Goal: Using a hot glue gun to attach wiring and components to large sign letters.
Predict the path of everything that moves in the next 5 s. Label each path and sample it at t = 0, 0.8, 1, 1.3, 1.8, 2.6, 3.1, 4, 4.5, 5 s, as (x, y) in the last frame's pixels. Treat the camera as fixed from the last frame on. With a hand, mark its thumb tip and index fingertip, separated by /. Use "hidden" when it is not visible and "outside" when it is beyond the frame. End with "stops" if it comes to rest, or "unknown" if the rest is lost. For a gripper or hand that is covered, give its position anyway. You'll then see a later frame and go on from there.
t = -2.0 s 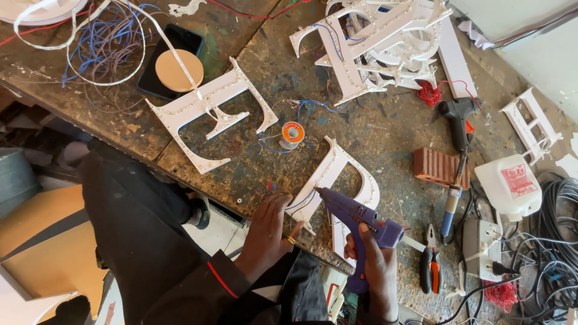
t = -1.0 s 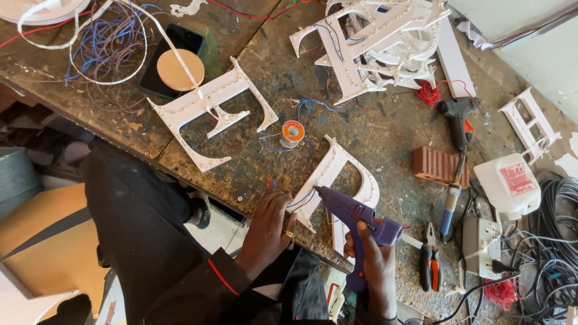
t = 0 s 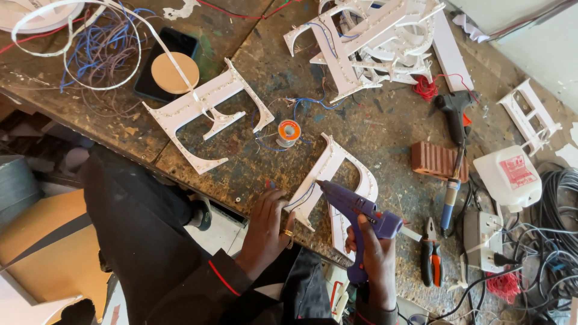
purple hot glue gun: (359, 211) (354, 235) (352, 228) (349, 227) (356, 231) (359, 234) (342, 234) (345, 230) (353, 242) (355, 242)
left hand: (294, 213)/(289, 205) (289, 203)/(286, 200) (290, 202)/(286, 199) (289, 202)/(286, 198) (287, 202)/(287, 197) (286, 199)/(286, 192) stops
right hand: (362, 217)/(356, 222) (359, 244)/(348, 237) (357, 237)/(346, 242) (354, 235)/(348, 236) (358, 238)/(352, 243) (360, 240)/(353, 247) (344, 242)/(339, 252) (348, 239)/(343, 240) (356, 249)/(350, 257) (358, 249)/(351, 254)

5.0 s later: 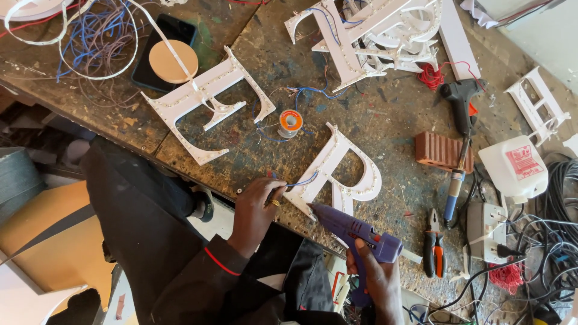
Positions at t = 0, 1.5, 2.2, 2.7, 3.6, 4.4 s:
purple hot glue gun: (356, 234) (404, 279) (393, 284) (395, 278) (379, 256) (384, 234)
left hand: (283, 191)/(284, 183) (328, 238)/(330, 234) (334, 241)/(337, 236) (332, 240)/(335, 237) stops
right hand: (359, 241)/(351, 246) (406, 286)/(393, 288) (401, 292)/(389, 294) (399, 285)/(389, 285) (382, 262)/(374, 259) (385, 241)/(376, 240)

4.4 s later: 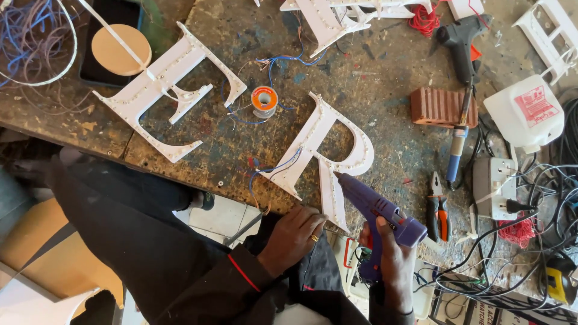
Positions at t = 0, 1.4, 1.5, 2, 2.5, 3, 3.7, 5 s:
purple hot glue gun: (379, 210) (372, 196) (372, 196) (371, 203) (407, 206) (397, 205) (401, 206) (405, 180)
right hand: (380, 218)/(372, 217) (372, 204)/(364, 211) (373, 204)/(365, 211) (372, 212)/(366, 210) (409, 216)/(403, 206) (400, 214)/(391, 209) (404, 214)/(398, 204) (407, 186)/(403, 179)

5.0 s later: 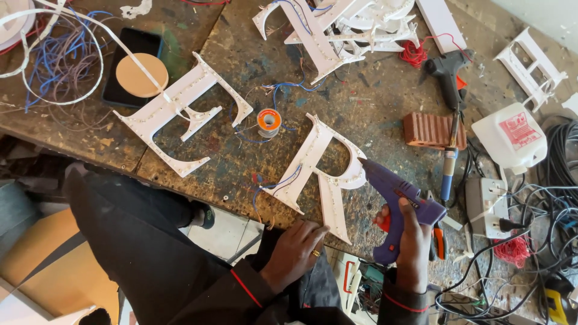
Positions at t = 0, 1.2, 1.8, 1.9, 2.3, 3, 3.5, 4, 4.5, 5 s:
purple hot glue gun: (400, 193) (374, 150) (367, 147) (367, 147) (368, 149) (364, 157) (364, 154) (385, 154) (358, 164) (359, 165)
right hand: (402, 199)/(398, 193) (374, 153)/(370, 155) (367, 151)/(361, 157) (367, 151)/(361, 157) (369, 151)/(362, 157) (367, 162)/(362, 170) (366, 161)/(360, 168) (388, 160)/(377, 159) (366, 167)/(358, 178) (366, 169)/(361, 183)

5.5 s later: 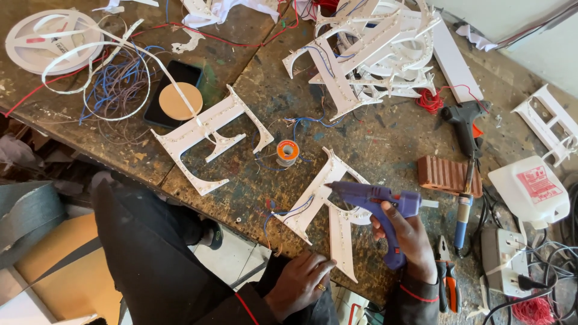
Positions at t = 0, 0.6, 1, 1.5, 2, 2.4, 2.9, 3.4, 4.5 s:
purple hot glue gun: (377, 199) (398, 191) (391, 190) (388, 190) (412, 190) (424, 190) (454, 242) (438, 250) (441, 243)
left hand: (327, 272)/(335, 263) (328, 271)/(335, 263) (328, 271)/(335, 263) (329, 271)/(335, 263) (320, 273)/(322, 280) (322, 270)/(325, 276) (321, 273)/(321, 280) (333, 271)/(327, 275) (321, 245)/(281, 205)
right hand: (387, 204)/(375, 208) (402, 194)/(397, 199) (396, 192)/(390, 198) (392, 195)/(383, 196) (423, 194)/(406, 189) (426, 197)/(422, 187) (426, 243)/(435, 233) (409, 250)/(412, 243) (417, 245)/(420, 237)

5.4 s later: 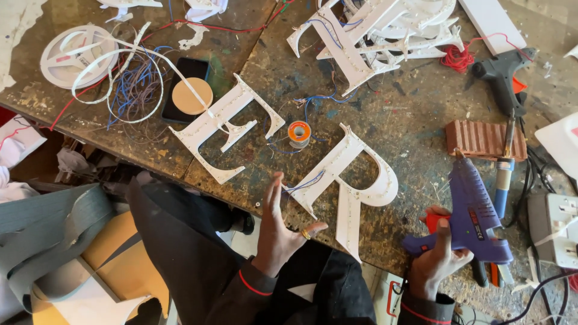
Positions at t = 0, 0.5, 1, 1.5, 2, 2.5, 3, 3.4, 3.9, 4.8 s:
purple hot glue gun: (470, 215) (469, 214) (471, 214) (473, 214) (471, 211) (468, 213) (473, 217) (467, 221) (418, 236) (418, 249)
white letter R: (341, 181) (341, 178) (322, 174) (236, 145) (230, 124) stops
white letter T: (343, 48) (343, 48) (343, 48) (343, 48) (343, 48) (343, 48) (346, 56) (352, 161) (347, 148) (357, 187)
left hand: (324, 222)/(278, 178) (324, 217)/(284, 180) (305, 224)/(265, 190) (231, 193)/(168, 187) (207, 159)/(158, 123) (349, 104)/(340, 94) (365, 75)/(358, 75) (353, 197)/(352, 174) (341, 186)/(346, 164) (360, 219)/(354, 205)
right hand: (444, 218)/(449, 209) (443, 217)/(446, 209) (445, 217)/(448, 210) (446, 216)/(455, 208) (445, 216)/(452, 207) (442, 220)/(447, 212) (449, 223)/(446, 214) (445, 230)/(443, 221) (405, 247)/(404, 239) (416, 256)/(419, 246)

